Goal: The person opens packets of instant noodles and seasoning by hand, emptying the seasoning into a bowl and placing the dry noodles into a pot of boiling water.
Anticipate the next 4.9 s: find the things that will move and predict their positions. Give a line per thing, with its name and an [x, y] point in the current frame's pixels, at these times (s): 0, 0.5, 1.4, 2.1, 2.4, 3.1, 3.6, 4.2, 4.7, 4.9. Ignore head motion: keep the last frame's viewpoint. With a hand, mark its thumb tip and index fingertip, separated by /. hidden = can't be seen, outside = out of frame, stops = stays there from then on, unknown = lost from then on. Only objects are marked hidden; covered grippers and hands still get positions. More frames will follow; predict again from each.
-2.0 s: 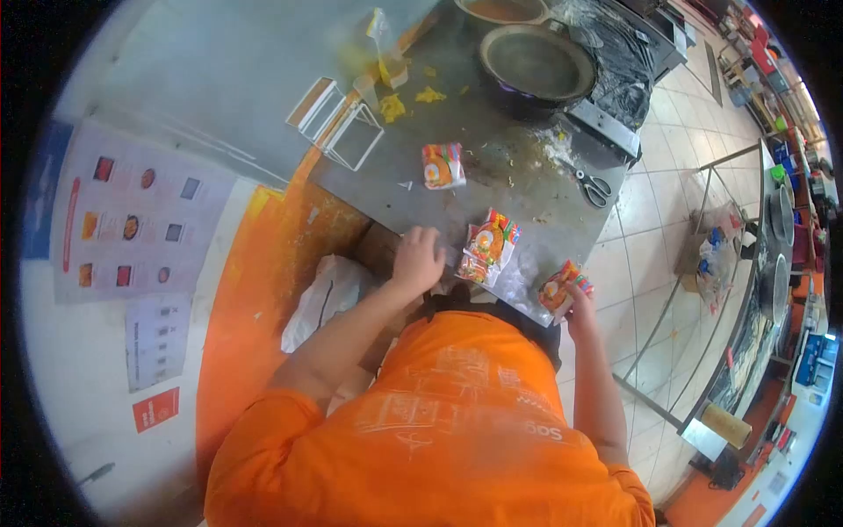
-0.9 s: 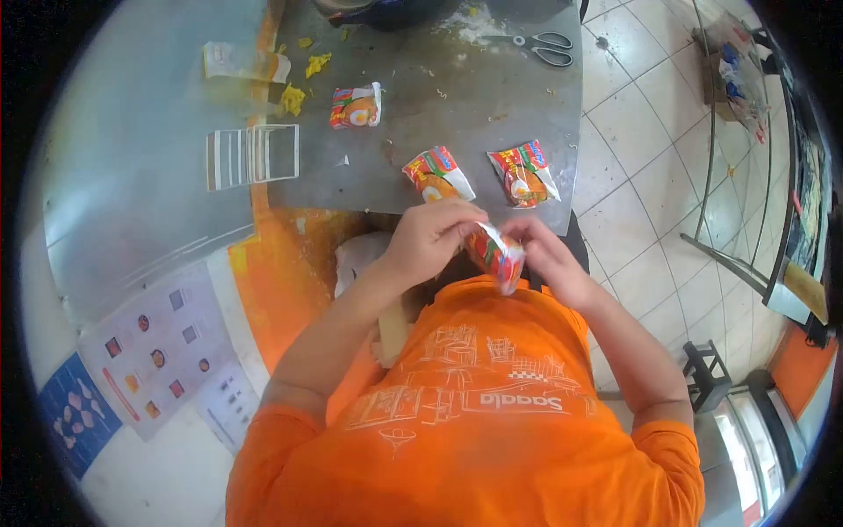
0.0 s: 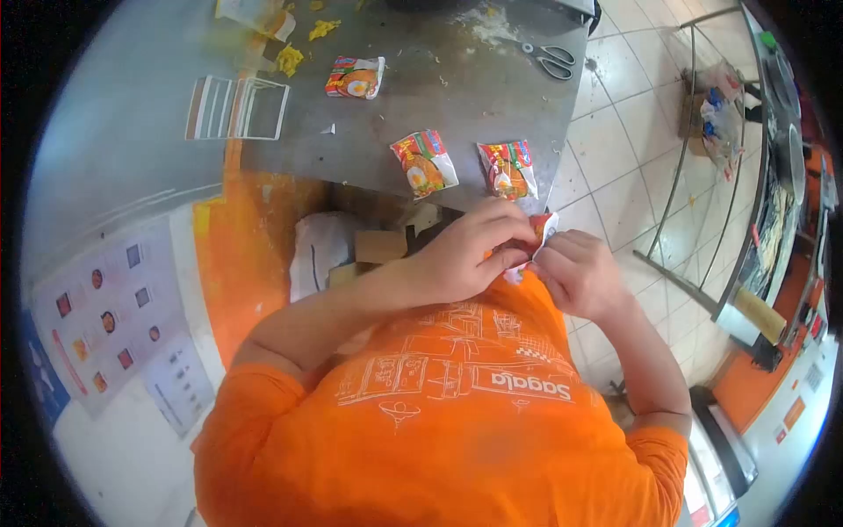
instant noodle packet: [533, 241] [525, 222] [607, 254] [637, 242] [581, 168] [407, 172] [383, 141] [312, 123] [277, 142] [283, 144]
left hand: [519, 257]/[530, 240] [521, 277]/[518, 270] [607, 315]/[604, 320] [618, 300]/[620, 296] [577, 159]/[567, 160] [360, 155]/[371, 165] [290, 114]/[302, 115] [329, 151]/[268, 123] [289, 165]/[246, 137] [297, 171]/[252, 142]
right hand: [538, 265]/[548, 263] [566, 260]/[563, 253] [655, 277]/[652, 268] [679, 253]/[685, 241] [588, 173]/[597, 165] [433, 179]/[431, 165] [372, 151]/[371, 106] [314, 157]/[291, 99] [274, 158]/[252, 142] [276, 159]/[267, 146]

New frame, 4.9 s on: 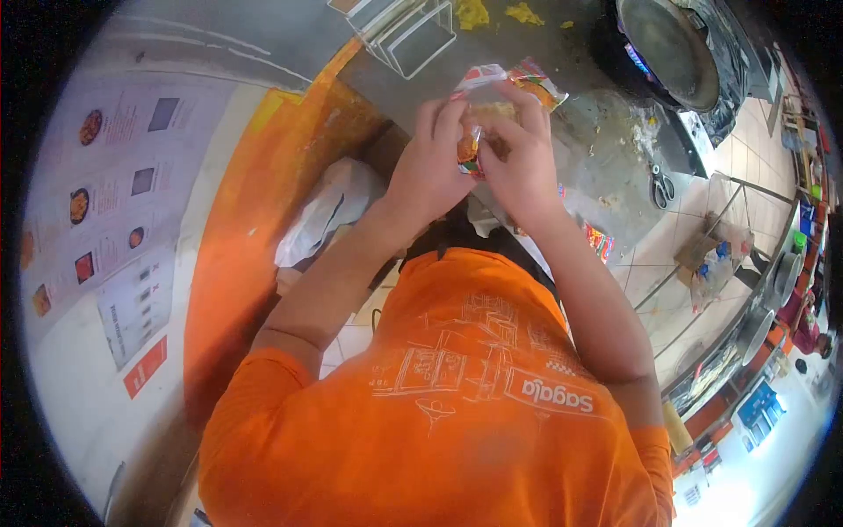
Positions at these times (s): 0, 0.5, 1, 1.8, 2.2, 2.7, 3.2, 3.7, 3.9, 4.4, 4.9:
instant noodle packet: [477, 119] [503, 145] [461, 110] [448, 114] stops
instant noodle packet: [535, 209] [535, 209] [538, 206] [555, 272] [568, 272] [552, 313] [578, 264] [591, 243] [578, 270] [556, 298] [549, 280]
seasoning sachet strip: [476, 142] [521, 123] [592, 166] stops
left hand: [477, 161]/[465, 96] [483, 153]/[489, 97] [476, 137]/[478, 91] [545, 253]/[555, 251] [564, 260]/[570, 234] [530, 317]/[547, 307] [577, 279]/[588, 261] [587, 255]/[582, 244] [580, 262]/[575, 250] [565, 274]/[553, 272] [527, 274]/[516, 275]
right hand: [478, 138]/[478, 116] [550, 127]/[536, 126] [552, 211]/[567, 208] [563, 295]/[569, 283] [570, 304]/[585, 297] [565, 331]/[577, 325] [576, 284]/[602, 263] [595, 246]/[616, 237] [593, 249]/[608, 246] [569, 279]/[578, 264] [585, 249]/[585, 247]

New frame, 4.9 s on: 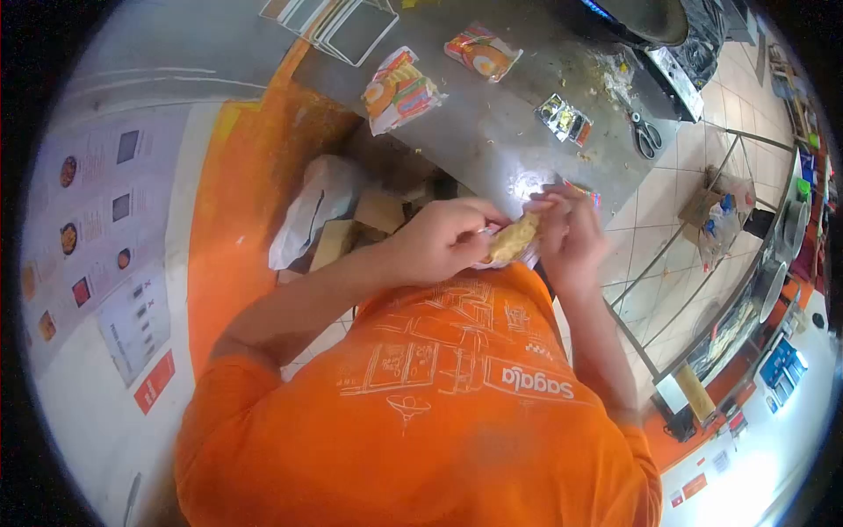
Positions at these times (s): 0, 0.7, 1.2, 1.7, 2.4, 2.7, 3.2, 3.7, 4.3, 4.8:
instant noodle packet: [511, 240] [513, 224] [506, 217] [529, 227] [598, 220] [585, 237] [587, 250] [506, 157] [471, 124] [471, 124]
instant noodle packet: [591, 200] [591, 200] [591, 200] [591, 200] [591, 200] [591, 200] [591, 200] [591, 200] [558, 205] [564, 254]
seasoning sachet strip: hidden hidden hidden hidden [574, 208] [572, 215] [590, 134] [615, 114] stops
left hand: [485, 236]/[475, 239] [488, 251]/[505, 224] [481, 236]/[477, 227] [454, 252]/[455, 243] [591, 217]/[605, 189] [585, 232]/[586, 215] [612, 164]/[605, 146] [525, 128]/[520, 125] [513, 172]/[508, 144] [551, 225]/[554, 220]
right hand: [548, 201]/[549, 199] [541, 180]/[539, 186] [531, 175]/[523, 181] [562, 189]/[543, 186] [633, 168]/[595, 169] [614, 204]/[593, 197] [622, 217]/[614, 225] [578, 154]/[558, 149] [550, 218]/[578, 204] [588, 255]/[582, 231]

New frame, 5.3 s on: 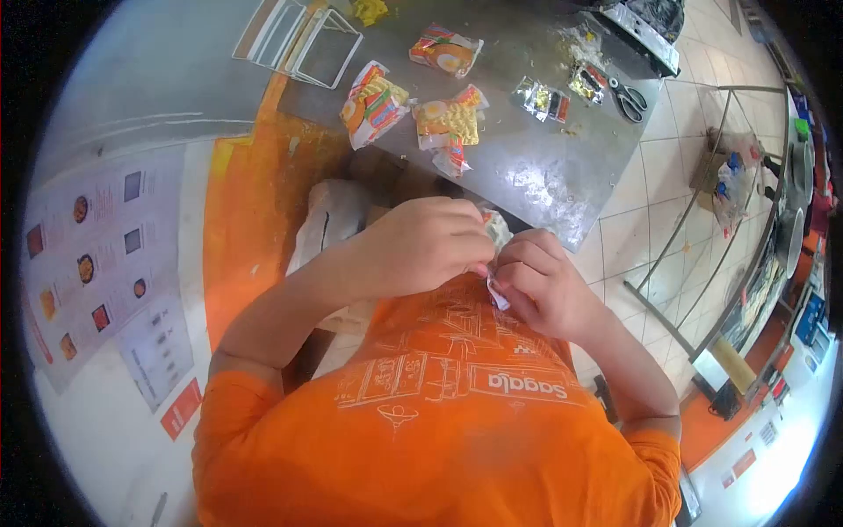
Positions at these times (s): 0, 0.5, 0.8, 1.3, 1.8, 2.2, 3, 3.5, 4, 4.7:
instant noodle packet: [495, 257] [512, 235] [511, 245] [523, 228] [556, 176] [541, 144] [517, 105] [463, 139] [514, 154] [599, 180]
seasoning sachet strip: hidden hidden hidden hidden hidden hidden [559, 151] [536, 135] [522, 145] [508, 154]
left hand: [474, 271]/[478, 253] [490, 265]/[501, 234] [473, 281]/[479, 270] [500, 212]/[490, 196] [539, 211]/[531, 133] [535, 211]/[537, 202] [515, 140]/[492, 62] [466, 172]/[425, 102] [505, 184]/[496, 119] [444, 70]/[462, 34]
right hand: [503, 286]/[501, 275] [537, 256]/[539, 249] [536, 288]/[535, 279] [540, 249]/[546, 242] [590, 193]/[581, 161] [585, 153]/[566, 138] [547, 139]/[574, 114] [540, 148]/[545, 143] [551, 186]/[548, 169] [627, 187]/[629, 173]

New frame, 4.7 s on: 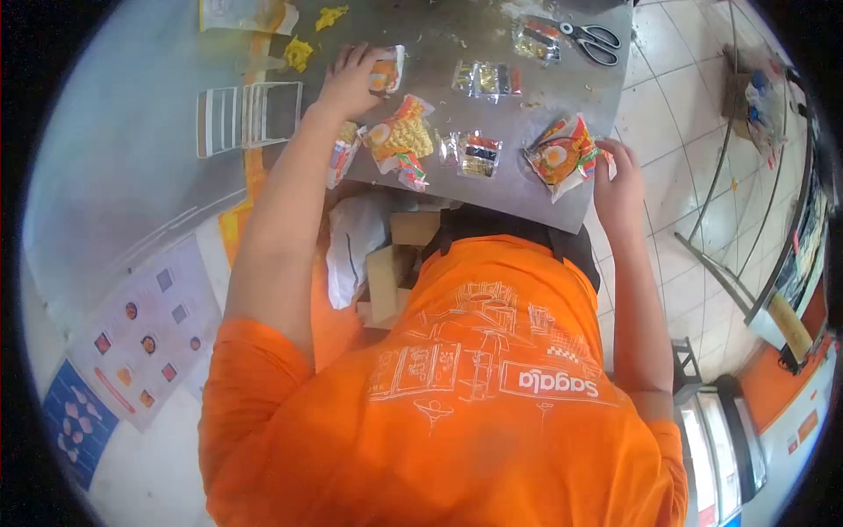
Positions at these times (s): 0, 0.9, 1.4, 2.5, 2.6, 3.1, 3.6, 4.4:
instant noodle packet: [381, 70] [401, 204] [404, 218] [377, 267] [376, 274] [398, 272] [399, 231] [340, 195]
left hand: [379, 89]/[379, 47] [399, 201]/[391, 191] [385, 210]/[387, 198] [369, 287]/[362, 280] [363, 296]/[352, 295] [385, 245]/[376, 241] [415, 278]/[404, 269] [380, 210]/[307, 160]
right hand: [603, 154]/[603, 136] [403, 198]/[413, 190] [427, 190]/[439, 192] [417, 290]/[401, 274] [429, 300]/[406, 289] [438, 274]/[417, 264] [435, 221]/[415, 209] [376, 201]/[362, 188]

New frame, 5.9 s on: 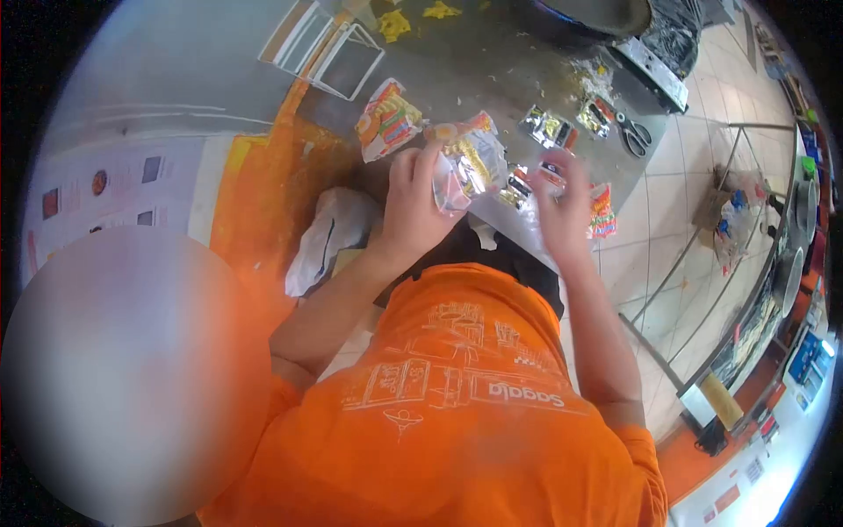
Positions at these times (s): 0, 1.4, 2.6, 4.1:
instant noodle packet: [466, 166] [459, 72] hidden hidden
left hand: [466, 198]/[441, 143] [470, 95]/[456, 52] [650, 234]/[643, 233] [815, 178]/[812, 172]
right hand: [528, 174]/[544, 153] [521, 382]/[519, 383] [630, 342]/[624, 344] [775, 178]/[770, 177]

